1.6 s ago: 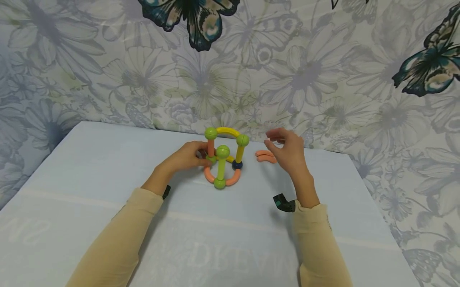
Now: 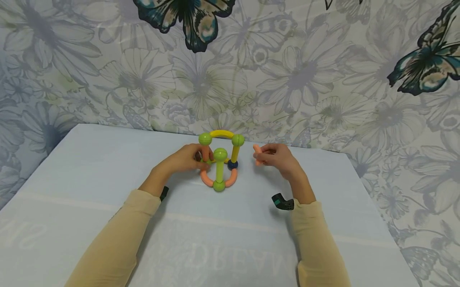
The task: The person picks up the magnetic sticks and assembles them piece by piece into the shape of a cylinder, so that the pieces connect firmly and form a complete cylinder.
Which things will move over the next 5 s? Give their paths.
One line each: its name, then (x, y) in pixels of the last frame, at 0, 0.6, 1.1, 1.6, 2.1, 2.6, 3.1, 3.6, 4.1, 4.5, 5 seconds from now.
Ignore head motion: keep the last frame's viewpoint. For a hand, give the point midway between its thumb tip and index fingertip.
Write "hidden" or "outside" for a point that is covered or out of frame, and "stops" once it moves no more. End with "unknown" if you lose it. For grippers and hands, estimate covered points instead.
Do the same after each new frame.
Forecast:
magnetic stick-and-ball structure: (221, 159) (220, 160) (219, 159) (220, 159) (219, 159) (219, 159) (218, 149) (218, 147) (221, 147) (224, 147) (227, 148)
curved pink magnetic stick: (259, 155) (247, 156) (237, 154) (235, 151) (234, 149) (234, 150) (234, 133) (232, 129) (234, 127) stops
left hand: (201, 165) (202, 165) (202, 165) (202, 165) (202, 165) (202, 164) (203, 162) (205, 161) (204, 160) (206, 162) (212, 168)
right hand: (250, 154) (238, 154) (231, 149) (230, 147) (225, 157) (209, 187) (219, 172) (221, 165) (225, 164) (227, 161) (230, 158)

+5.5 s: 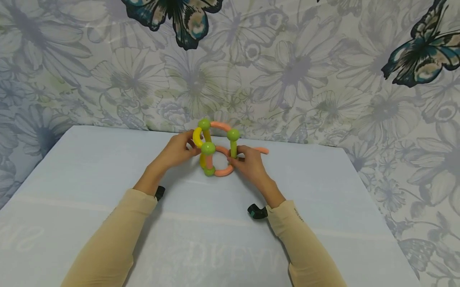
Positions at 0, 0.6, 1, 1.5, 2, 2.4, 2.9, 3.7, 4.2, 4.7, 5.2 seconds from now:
curved pink magnetic stick: (261, 149) (261, 149) (261, 149) (261, 149) (261, 149) (261, 149) (261, 149) (261, 149) (258, 150) (256, 151) (255, 157)
right hand: (223, 157) (220, 157) (218, 156) (216, 157) (215, 156) (215, 157) (218, 157) (220, 154) (233, 149) (246, 150) (246, 154)

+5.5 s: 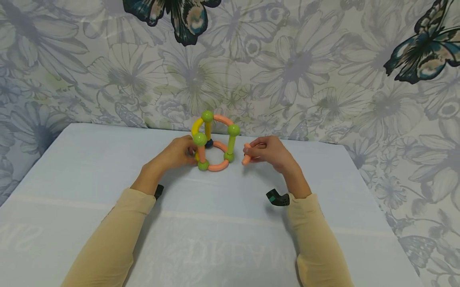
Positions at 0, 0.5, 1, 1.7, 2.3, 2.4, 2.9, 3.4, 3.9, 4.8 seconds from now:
magnetic stick-and-ball structure: (215, 142) (217, 142) (217, 144) (218, 145) (218, 144) (219, 144) (221, 142) (222, 137) (221, 139) (225, 141)
curved pink magnetic stick: (223, 120) (222, 119) (222, 119) (222, 120) (222, 120) (223, 120) (227, 119) (234, 117) (236, 119) (240, 122)
curved pink magnetic stick: (247, 154) (236, 150) (229, 144) (227, 143) (228, 143) (229, 143) (227, 142) (224, 136) (221, 137) (225, 139)
left hand: (193, 158) (197, 159) (200, 163) (201, 165) (205, 168) (207, 168) (208, 160) (202, 153) (201, 153) (197, 122)
right hand: (241, 150) (230, 143) (226, 138) (224, 136) (227, 147) (232, 150) (227, 150) (226, 151) (224, 154) (242, 128)

